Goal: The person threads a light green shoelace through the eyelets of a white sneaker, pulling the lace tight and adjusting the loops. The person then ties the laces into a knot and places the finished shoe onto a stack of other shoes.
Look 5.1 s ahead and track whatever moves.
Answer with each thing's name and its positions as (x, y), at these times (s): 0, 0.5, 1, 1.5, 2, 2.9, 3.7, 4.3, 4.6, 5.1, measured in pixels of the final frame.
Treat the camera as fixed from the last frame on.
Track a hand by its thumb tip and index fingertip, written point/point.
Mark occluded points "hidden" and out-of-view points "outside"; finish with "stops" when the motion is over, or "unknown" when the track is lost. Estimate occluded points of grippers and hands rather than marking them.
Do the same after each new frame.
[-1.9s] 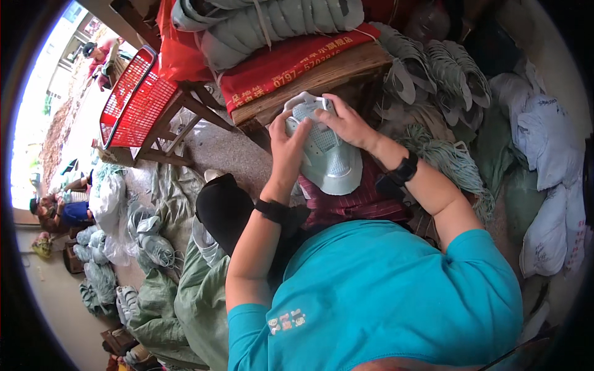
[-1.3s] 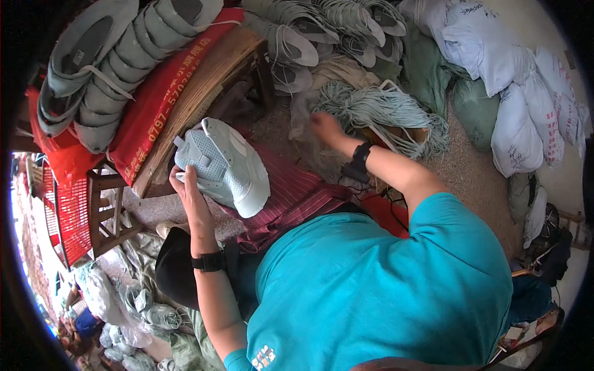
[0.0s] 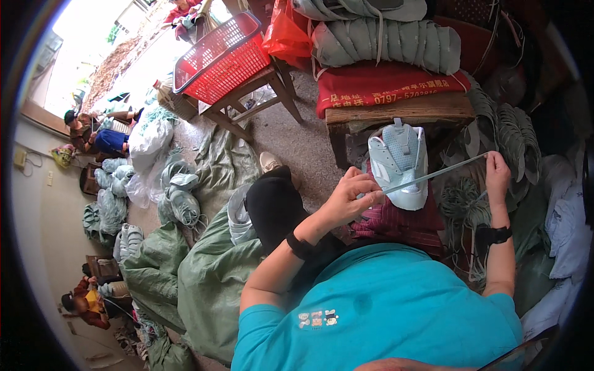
light green shoelace: (429, 175) (407, 203) (412, 168) (411, 169) (408, 170) (402, 173) (341, 171) (352, 177) (359, 179) (379, 181)
left hand: (381, 195)/(382, 197) (404, 206)/(403, 208) (400, 181)/(403, 168) (401, 185)/(403, 169) (402, 188)/(401, 170) (402, 186)/(396, 172) (217, 175)/(215, 177) (195, 197)/(194, 194) (166, 205)/(161, 199) (305, 169)/(308, 158)
right hand: (490, 156)/(489, 154) (415, 203)/(408, 197) (420, 170)/(422, 167) (417, 171)/(419, 168) (412, 170)/(411, 169) (410, 166)/(409, 164) (421, 176)/(422, 171) (474, 152)/(470, 146) (507, 156)/(506, 149) (465, 167)/(463, 158)

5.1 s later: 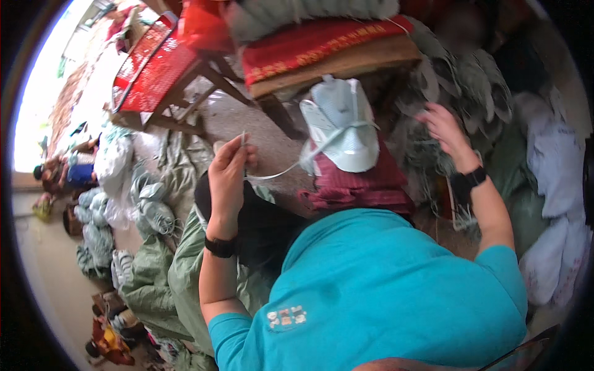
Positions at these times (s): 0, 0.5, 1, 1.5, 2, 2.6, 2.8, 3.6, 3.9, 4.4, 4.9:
pale mint-white sneaker upper: (341, 124) (350, 123) (348, 124) (353, 122) (350, 122) (349, 120) (348, 119) (353, 121) stops
light green shoelace: (325, 144) (350, 128) (352, 126) (356, 124) (351, 125) (348, 121) (347, 119) (359, 120) (363, 122) (364, 122) (357, 109)
left hand: (243, 148)/(245, 136) (333, 136)/(338, 142) (337, 133)/(334, 146) (336, 138)/(337, 117) (331, 141)/(330, 131) (333, 118)/(328, 121) (331, 110)/(328, 119) (346, 105)/(345, 104) (352, 115)/(351, 113) (352, 114)/(352, 113) (346, 109)/(352, 102)
right hand: (427, 114)/(425, 105) (367, 122)/(365, 126) (380, 104)/(373, 110) (374, 98)/(366, 104) (370, 108)/(364, 113) (365, 122)/(368, 121) (362, 119)/(363, 121) (375, 127)/(366, 111) (378, 126)/(370, 114) (364, 117)/(369, 114) (350, 97)/(356, 101)

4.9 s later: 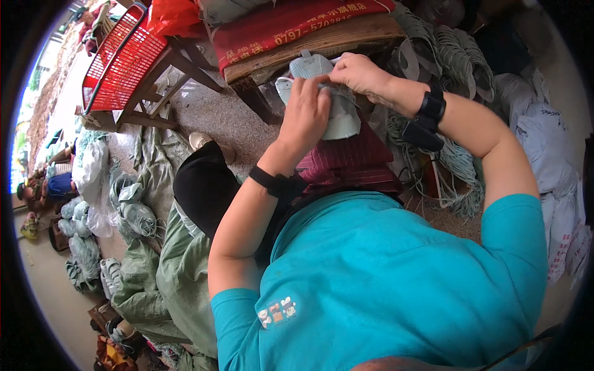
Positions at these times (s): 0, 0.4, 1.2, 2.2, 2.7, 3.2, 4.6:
pale mint-white sneaker upper: (332, 98) (325, 104) (328, 108) (319, 101) (327, 100) (334, 108) (324, 103)
light green shoelace: (334, 89) (322, 91) (312, 82) (358, 124) (312, 91) (304, 25) (320, 102)
left hand: (323, 89)/(329, 82) (303, 83)/(307, 69) (307, 92)/(291, 74) (361, 166)/(366, 191) (286, 92)/(302, 108) (302, 41)/(326, 68) (212, 115)/(224, 107)
right hand: (326, 77)/(331, 81) (325, 68)/(322, 80) (312, 83)/(303, 77) unknown

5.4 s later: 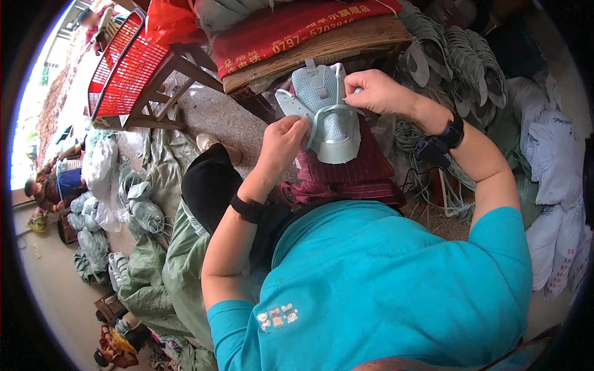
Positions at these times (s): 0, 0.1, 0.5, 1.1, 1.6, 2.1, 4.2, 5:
left hand: (305, 118)/(309, 134) (305, 121)/(306, 135) (308, 124)/(302, 130) (305, 121)/(302, 104) (314, 107)/(306, 112) (319, 89)/(322, 100) (265, 102)/(275, 101) (298, 114)/(302, 127)
right hand: (349, 101)/(353, 100) (351, 98)/(353, 97) (351, 101)/(352, 96) (356, 103)/(346, 94) (331, 92)/(340, 94) (335, 101)/(337, 95) (346, 87)/(348, 90) (345, 93)/(339, 81)

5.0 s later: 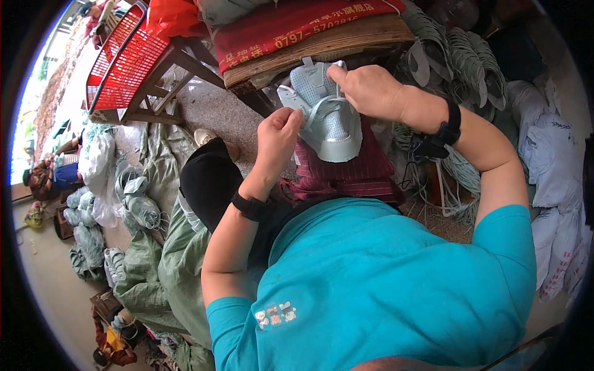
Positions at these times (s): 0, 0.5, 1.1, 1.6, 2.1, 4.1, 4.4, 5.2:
light green shoelace: (323, 103) (327, 102) (325, 99) (320, 104) (315, 107) (308, 116) (313, 108) (328, 103)
left hand: (299, 111)/(303, 123) (295, 108)/(292, 98) (295, 108)/(290, 100) (303, 91)/(307, 104) (263, 94)/(277, 99) (283, 117)/(287, 110) (284, 118)/(286, 110) (312, 100)/(308, 96)
right hand: (347, 91)/(342, 79) (352, 89)/(340, 78) (357, 91)/(351, 79) (329, 86)/(335, 92) (341, 81)/(336, 77) (319, 94)/(302, 87) (287, 76)/(283, 67) (181, 75)/(178, 69)

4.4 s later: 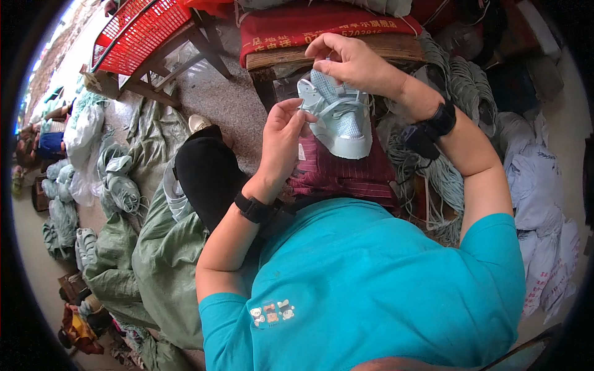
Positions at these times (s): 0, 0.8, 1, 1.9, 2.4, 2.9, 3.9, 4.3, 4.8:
light green shoelace: (332, 105) (355, 100) (319, 71) (348, 88) (357, 92) (345, 97) (328, 97) stops
left hand: (301, 110)/(303, 103) (331, 97)/(327, 93) (333, 98)/(330, 93) (330, 109)/(327, 100) (321, 102)/(320, 97) (325, 93)/(322, 78) (245, 85)/(243, 81) (237, 110)/(238, 122) (158, 123)/(161, 119)
right hand: (317, 69)/(312, 60) (238, 31)/(234, 26) (332, 58)/(330, 50) (409, 60)/(411, 51) (482, 75)/(487, 73) (366, 108)/(373, 98) (353, 96)/(352, 90) (363, 76)/(362, 75) (415, 91)/(410, 93)

